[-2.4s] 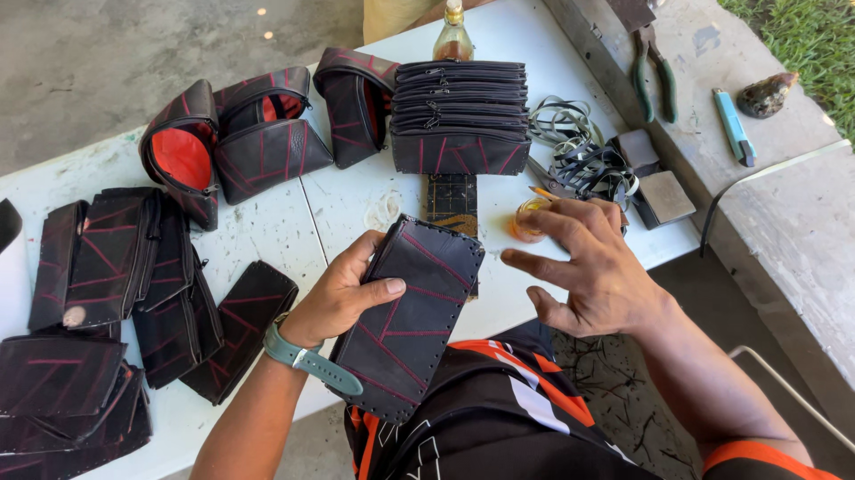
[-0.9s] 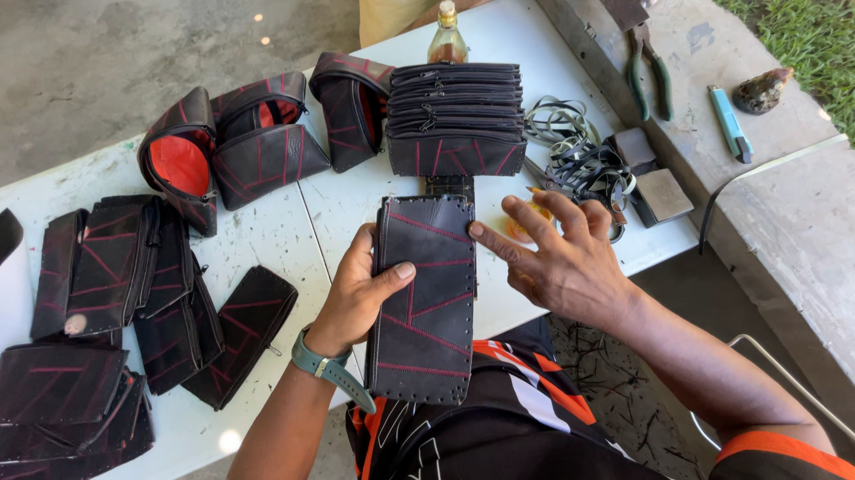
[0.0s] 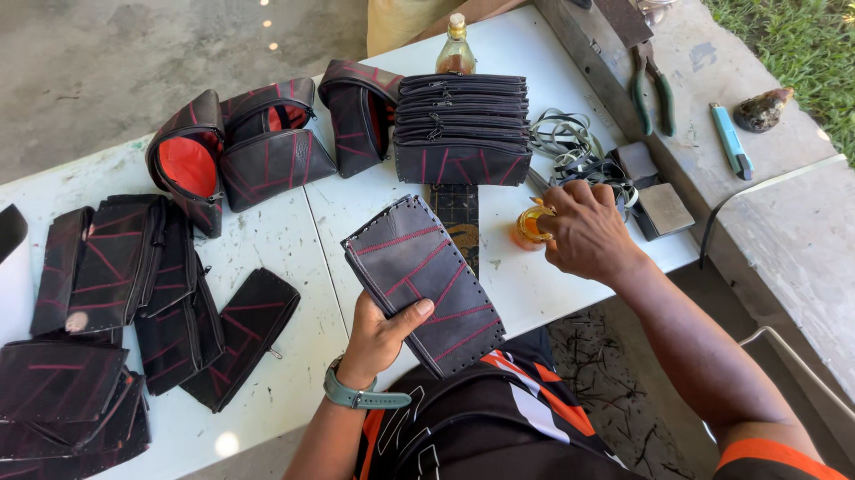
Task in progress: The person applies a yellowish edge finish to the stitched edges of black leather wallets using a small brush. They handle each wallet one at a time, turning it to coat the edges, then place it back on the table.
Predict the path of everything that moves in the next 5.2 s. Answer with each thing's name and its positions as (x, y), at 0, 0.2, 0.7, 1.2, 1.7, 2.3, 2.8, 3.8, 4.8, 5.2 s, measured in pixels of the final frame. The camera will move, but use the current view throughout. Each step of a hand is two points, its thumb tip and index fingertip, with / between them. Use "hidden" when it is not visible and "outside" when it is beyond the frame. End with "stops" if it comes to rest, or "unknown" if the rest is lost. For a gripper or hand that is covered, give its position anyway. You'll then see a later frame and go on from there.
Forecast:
black leather wallet with red stitching: (423, 285) (424, 287) (429, 278) (393, 265) (362, 247) (354, 245) (357, 238) (357, 233) (363, 219) (366, 214)
left hand: (428, 302)/(426, 276) (426, 302)/(425, 273) (433, 299)/(432, 268) (404, 283)/(396, 258) (370, 263)/(355, 240) (366, 264)/(359, 248) (373, 253)/(362, 237) (370, 248)/(360, 235) (376, 233)/(356, 214) (375, 228)/(347, 203)
right hand: (551, 245)/(543, 226) (537, 254)/(523, 224) (520, 297)/(476, 253) (520, 314)/(483, 274) (516, 294)/(493, 261) (546, 243)/(542, 227) (501, 296)/(467, 251) (506, 264)/(481, 226) (485, 303)/(457, 269) (494, 290)/(453, 266)

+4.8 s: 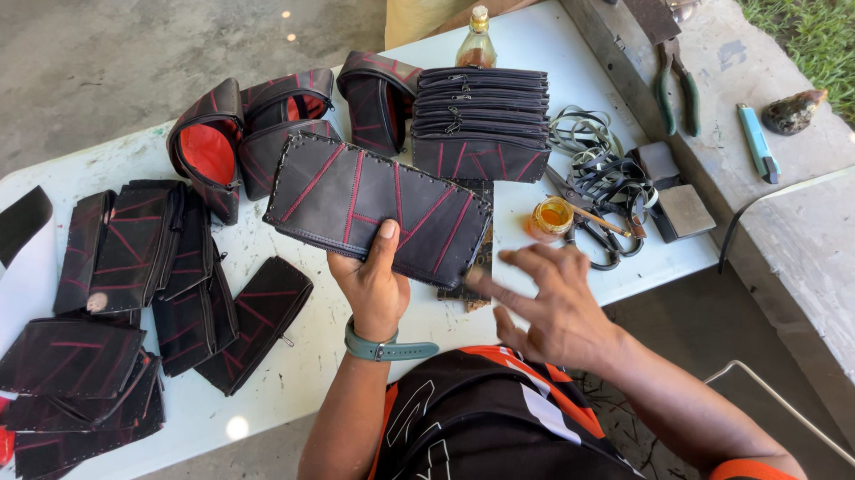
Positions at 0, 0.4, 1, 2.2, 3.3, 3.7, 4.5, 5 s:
black leather wallet with red stitching: (378, 209) (381, 204) (401, 212) (368, 222) (393, 219) (389, 242) (461, 270) (431, 220)
left hand: (390, 223)/(371, 203) (390, 218)/(363, 193) (395, 219)/(391, 196) (384, 238)/(352, 211) (387, 226)/(382, 202) (394, 251)/(388, 223) (438, 285)/(441, 267) (406, 223)/(397, 207)
right hand: (497, 297)/(470, 260) (507, 284)/(466, 258) (488, 300)/(456, 279) (515, 267)/(483, 240) (467, 322)/(432, 303) (528, 264)/(509, 226) (526, 279)/(487, 230) (674, 193)/(733, 116)

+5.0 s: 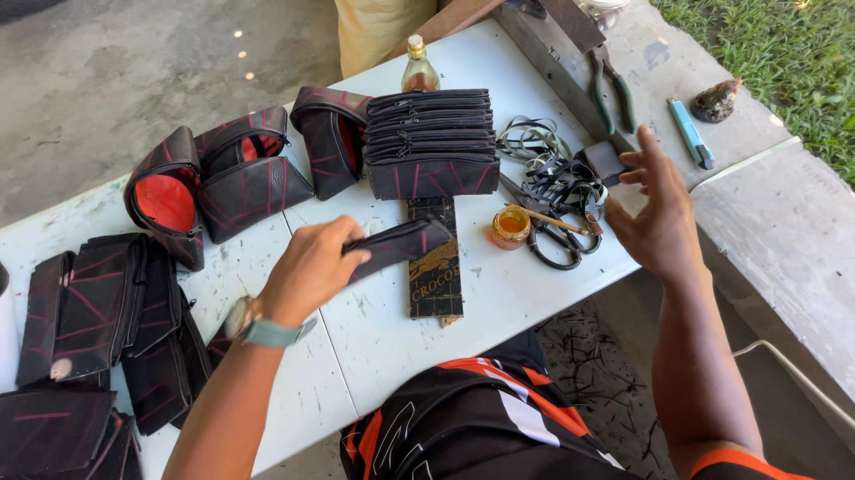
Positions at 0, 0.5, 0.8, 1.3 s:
black leather wallet with red stitching: (390, 248) (436, 189) (435, 192) (438, 185)
left hand: (365, 255)/(355, 239) (428, 182)/(426, 172) (433, 181)/(432, 168) (478, 240)/(463, 196)
right hand: (613, 199)/(651, 125) (667, 206)/(714, 142) (674, 205)/(723, 146) (719, 101)/(817, 30)

